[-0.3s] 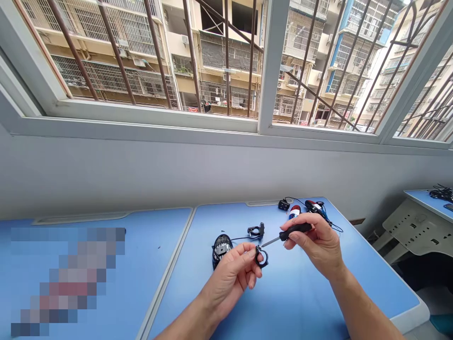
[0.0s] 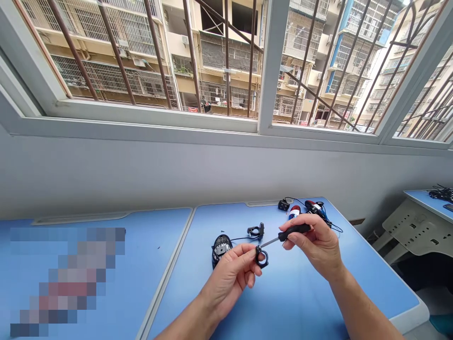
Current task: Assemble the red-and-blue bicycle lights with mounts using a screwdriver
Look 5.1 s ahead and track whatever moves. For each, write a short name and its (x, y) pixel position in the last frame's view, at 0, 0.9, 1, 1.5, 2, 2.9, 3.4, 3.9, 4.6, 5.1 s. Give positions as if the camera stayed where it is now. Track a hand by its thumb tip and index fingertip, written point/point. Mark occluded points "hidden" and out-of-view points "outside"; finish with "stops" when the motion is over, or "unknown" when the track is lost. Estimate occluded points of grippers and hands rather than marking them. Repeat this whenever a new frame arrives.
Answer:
right hand: (290, 235)/(292, 227) (291, 236)/(292, 228) (291, 236)/(292, 228) (290, 239)/(291, 230) (293, 239)/(291, 224) (293, 241)/(290, 219) (293, 239)/(287, 223) (296, 240)/(298, 229) (298, 241)/(298, 226) (296, 235)/(296, 226)

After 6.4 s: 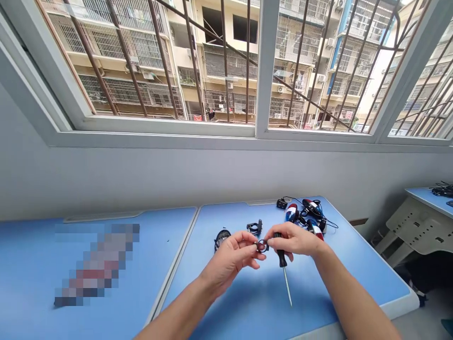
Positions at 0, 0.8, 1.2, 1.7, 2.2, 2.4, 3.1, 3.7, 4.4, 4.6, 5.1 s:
black ring mount clamp: (262, 246) (261, 257) (261, 261) (262, 254) (265, 257) (267, 255) (267, 253) (265, 256) (266, 263) stops
black-handled screwdriver: (284, 266) (278, 279) (279, 279) (277, 271) (279, 273) (280, 273) (279, 271) (279, 275) (280, 240) (282, 244) (279, 246)
left hand: (262, 246)/(257, 244) (253, 263)/(259, 260) (254, 266)/(259, 266) (257, 260)/(263, 263) (263, 261)/(264, 262) (264, 262)/(265, 254) (262, 258)/(266, 254) (260, 260)/(265, 259) (259, 265)/(265, 267) stops
right hand: (269, 246)/(265, 248) (262, 260)/(267, 261) (263, 263)/(266, 264) (266, 258)/(266, 258) (268, 260)/(268, 260) (270, 257)/(270, 258) (269, 255)/(270, 256) (267, 260)/(269, 259) (285, 237)/(282, 237) (286, 241)/(283, 240) (283, 244)/(280, 243)

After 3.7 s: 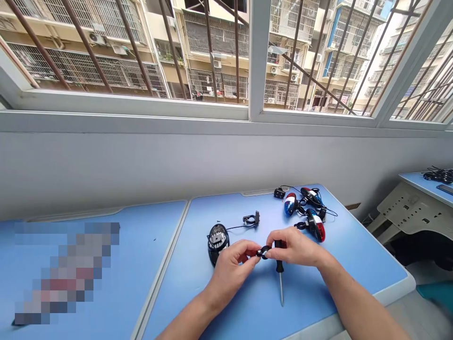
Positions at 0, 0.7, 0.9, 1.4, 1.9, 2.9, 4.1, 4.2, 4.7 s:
black ring mount clamp: (264, 252) (266, 258) (266, 259) (266, 260) (266, 261) (267, 264) (264, 261) (264, 266) (265, 267)
black-handled screwdriver: (280, 271) (281, 235) (283, 239) (280, 241) (274, 241) stops
left hand: (259, 256)/(264, 255) (258, 261)/(264, 262) (257, 262)/(266, 262) (255, 264)/(266, 265) (254, 265)/(264, 266) (255, 265)/(266, 268) (259, 269)/(263, 262) stops
right hand: (267, 255)/(269, 254) (286, 232)/(284, 231) (287, 235)/(284, 235) (284, 239)/(281, 239) (285, 238)/(270, 221) (279, 237)/(273, 225) (281, 237)/(279, 232) stops

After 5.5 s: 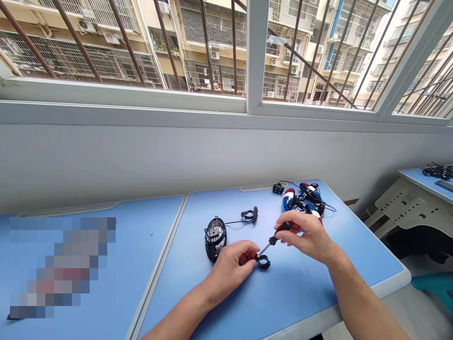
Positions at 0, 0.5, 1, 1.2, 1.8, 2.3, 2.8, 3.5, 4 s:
black ring mount clamp: (263, 263) (263, 263) (261, 263) (265, 268) (269, 268) (269, 272) (265, 256) (256, 250) (255, 242)
black-handled screwdriver: (274, 239) (277, 239) (278, 238) (277, 239) (282, 234) (284, 231) (284, 232) (278, 231) (277, 228)
left hand: (253, 262)/(262, 260) (254, 262)/(262, 262) (256, 263)/(261, 256) (256, 263)/(260, 255) (268, 271)/(264, 272) (264, 273)/(266, 272) (265, 257)/(261, 253) (260, 248)/(258, 246) (255, 242)/(251, 241)
right hand: (278, 234)/(277, 231) (286, 235)/(280, 232) (286, 236)/(281, 233) (284, 237)/(280, 235) (286, 231)/(285, 229) (289, 229)/(288, 227) (293, 228)/(291, 224) (289, 229)/(286, 225) (286, 228)/(284, 225)

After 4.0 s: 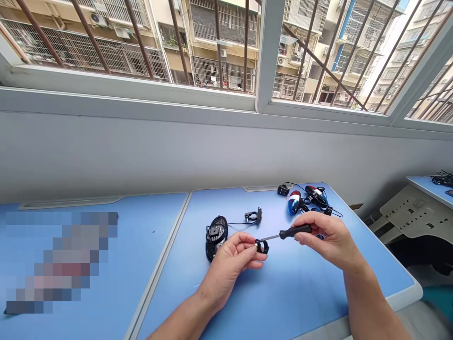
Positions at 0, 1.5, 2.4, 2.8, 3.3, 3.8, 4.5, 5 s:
right hand: (296, 234)/(294, 230) (303, 236)/(301, 230) (305, 239)/(301, 230) (300, 234)/(297, 229) (301, 241)/(295, 234) (296, 236)/(293, 232) stops

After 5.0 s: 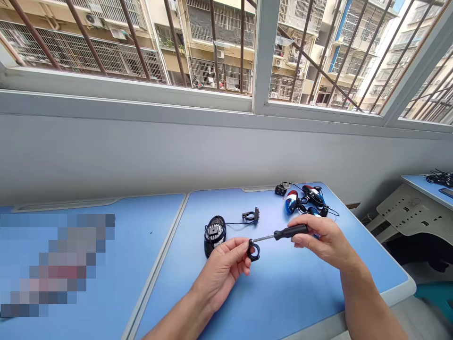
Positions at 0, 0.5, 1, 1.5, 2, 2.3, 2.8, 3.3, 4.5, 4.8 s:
black ring mount clamp: (253, 250) (255, 252) (254, 252) (255, 252) (255, 252) (254, 252) (255, 253) (255, 253) (255, 253) (215, 224)
black-handled screwdriver: (281, 234) (283, 233) (283, 234) (284, 234) (283, 233) (282, 233) (283, 232) (283, 233) (289, 229) (272, 238)
left hand: (256, 244)/(254, 247) (256, 244)/(255, 247) (256, 244)/(255, 248) (257, 245)/(256, 248) (257, 245)/(255, 248) (256, 245)/(255, 249) (257, 245)/(257, 249) (256, 244)/(256, 248) (256, 243)/(254, 248) (216, 219)/(214, 221)
right hand: (295, 234)/(289, 230) (293, 233)/(291, 231) (295, 235)/(292, 234) (291, 235)/(285, 226) (287, 232)/(289, 231) (292, 234)/(285, 224) (291, 231)/(286, 218) (294, 237)/(284, 230) (294, 222)/(304, 236) (276, 232)/(280, 236)

